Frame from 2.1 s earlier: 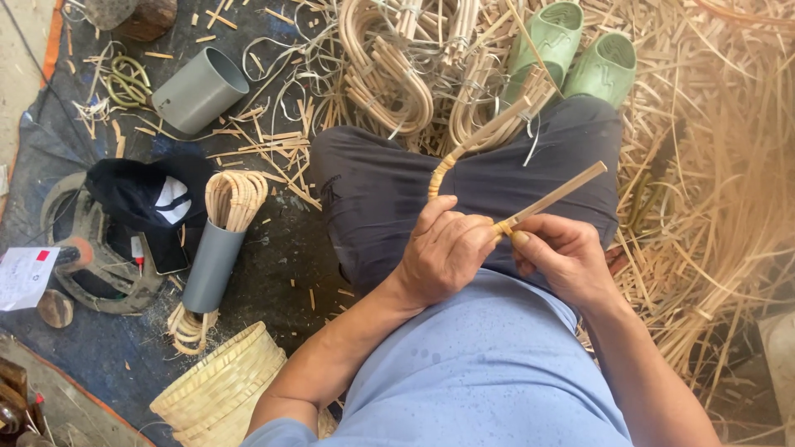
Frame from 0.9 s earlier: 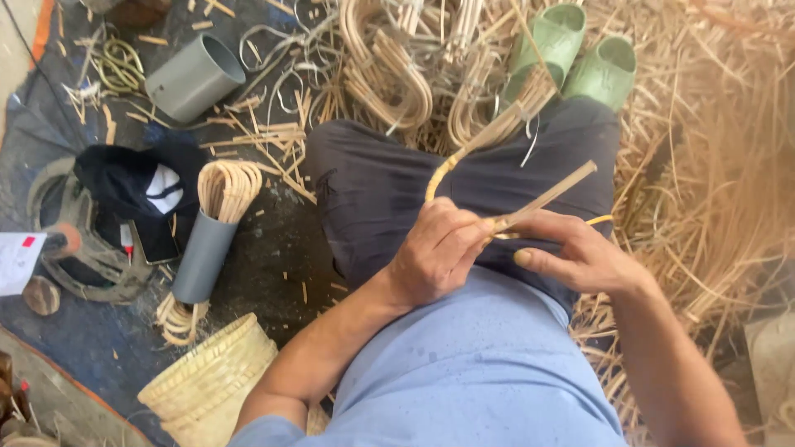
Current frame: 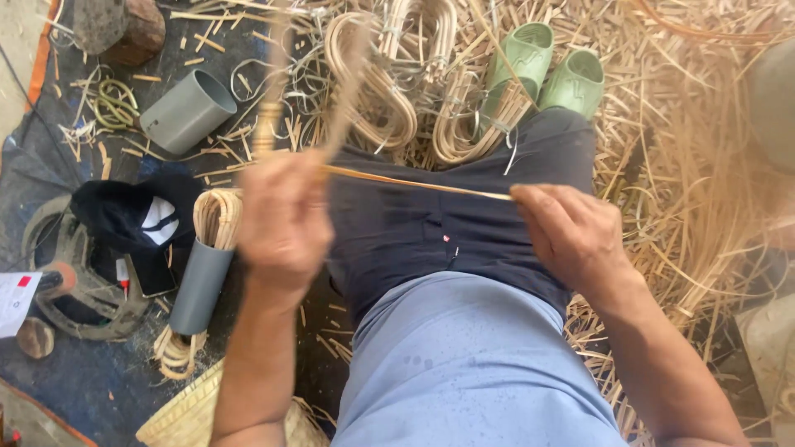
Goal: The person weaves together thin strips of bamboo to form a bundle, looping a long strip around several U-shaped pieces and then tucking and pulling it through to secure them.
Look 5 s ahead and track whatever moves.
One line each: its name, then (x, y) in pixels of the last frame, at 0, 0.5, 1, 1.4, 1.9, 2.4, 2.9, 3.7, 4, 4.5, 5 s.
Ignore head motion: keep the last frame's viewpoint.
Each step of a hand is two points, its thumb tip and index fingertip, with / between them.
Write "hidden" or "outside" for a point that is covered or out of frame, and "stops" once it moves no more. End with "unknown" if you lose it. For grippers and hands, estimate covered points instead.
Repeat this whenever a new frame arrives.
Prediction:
U-shaped bamboo piece with wrapped bend: (311, 155) (189, 173) (117, 183) (466, 252) (480, 258) stops
long thin bamboo strip: (420, 185) (328, 167) (417, 190) (450, 164) (479, 167) (487, 168) (542, 185) (539, 190) (540, 193) (540, 197) (527, 189)
right hand: (522, 202)/(519, 191) (640, 143)/(647, 138) (727, 204)/(733, 202) (630, 192)/(621, 182) (485, 214)/(484, 217) (494, 213)/(494, 215) (530, 194)/(530, 197) (526, 198)/(533, 194) (525, 201)/(532, 197) (518, 209)/(522, 204) (508, 209)/(514, 205)

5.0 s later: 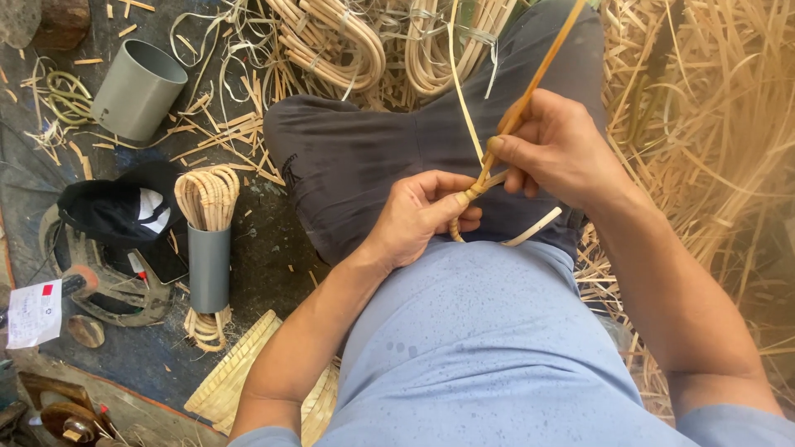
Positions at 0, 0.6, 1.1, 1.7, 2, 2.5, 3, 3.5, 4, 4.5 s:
long thin bamboo strip: (515, 112) (513, 114) (505, 121) (507, 116) (503, 98) (530, 106) (520, 107) (514, 108) (526, 100) (535, 108)
right hand: (494, 141)/(502, 134) (491, 147)/(508, 133) (487, 189)/(473, 170) (492, 172)/(490, 136) (489, 148)/(489, 127) (497, 155)/(506, 138) (501, 169)/(504, 150) (494, 156)/(489, 135) (493, 161)/(493, 124) (492, 171)/(502, 163)

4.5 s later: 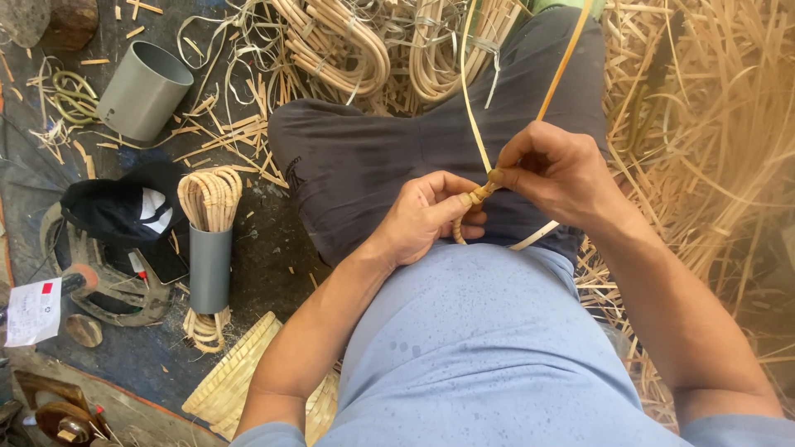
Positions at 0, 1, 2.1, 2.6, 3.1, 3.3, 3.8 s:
U-shaped bamboo piece with wrapped bend: (476, 204) (480, 205) (472, 183) (435, 130) (384, 107) (404, 119) (432, 135)
long thin bamboo strip: (542, 112) (523, 111) (488, 105) (454, 171) (511, 165) (476, 197) (419, 213)
left hand: (468, 196)/(478, 191) (471, 196)/(481, 192) (457, 169)/(465, 161) (404, 123)/(412, 106) (351, 96)/(358, 76) (380, 111)/(390, 94) (419, 144)/(427, 121)
right hand: (498, 173)/(508, 165) (495, 161)/(495, 151) (531, 133)/(542, 111) (489, 222)/(508, 216) (676, 316)/(680, 297) (630, 241)/(631, 221) (440, 150)/(446, 122)

